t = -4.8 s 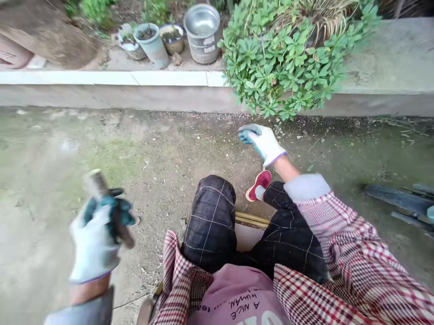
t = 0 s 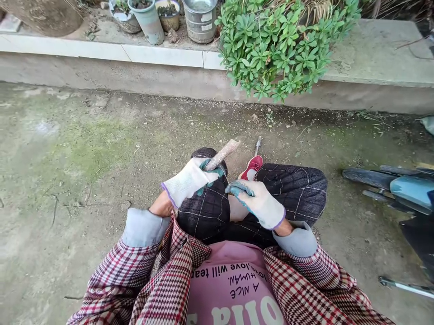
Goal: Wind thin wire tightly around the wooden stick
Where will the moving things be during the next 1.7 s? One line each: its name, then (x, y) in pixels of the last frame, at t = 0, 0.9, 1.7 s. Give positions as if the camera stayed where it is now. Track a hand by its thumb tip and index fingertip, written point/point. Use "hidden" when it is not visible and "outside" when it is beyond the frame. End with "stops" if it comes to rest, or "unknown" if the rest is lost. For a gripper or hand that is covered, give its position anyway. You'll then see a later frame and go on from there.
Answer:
thick wooden stick: (216, 161) (200, 156) (198, 153)
left hand: (224, 174)/(215, 175) (219, 167)/(210, 171) (220, 168)/(207, 176)

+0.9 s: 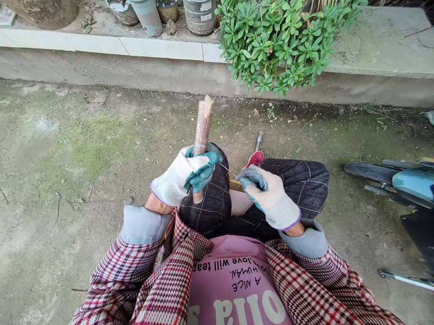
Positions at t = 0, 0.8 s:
right hand: (241, 185)/(233, 180) (229, 182)/(227, 189)

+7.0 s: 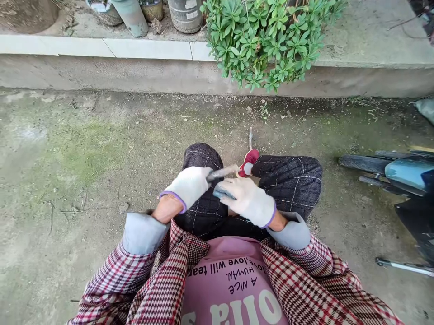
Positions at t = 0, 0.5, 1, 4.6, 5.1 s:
right hand: (220, 193)/(217, 194) (223, 188)/(218, 188) (227, 180)/(222, 181) unknown

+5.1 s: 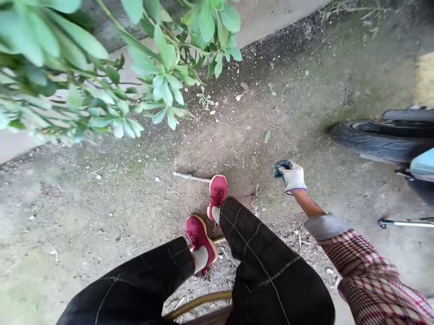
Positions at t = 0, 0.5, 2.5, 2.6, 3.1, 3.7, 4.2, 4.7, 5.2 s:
thin wire: (282, 156) (371, 203) outside outside outside outside outside outside outside
right hand: (276, 166)/(278, 165) (342, 217)/(350, 215) outside outside outside outside outside unknown

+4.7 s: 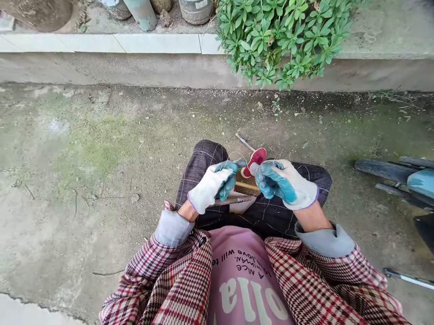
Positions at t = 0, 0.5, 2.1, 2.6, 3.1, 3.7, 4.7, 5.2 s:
thin wire: (251, 168) (225, 158) hidden hidden (198, 138) (197, 131) (219, 152) (227, 164)
left hand: (241, 168)/(240, 173) (219, 156)/(213, 162) unknown
right hand: (258, 166)/(260, 180) (278, 156)/(276, 166) (235, 130)/(236, 130) (208, 158)/(209, 156) (210, 148)/(210, 150) (218, 151)/(206, 143) (234, 139)/(231, 138) (231, 153)/(223, 156)

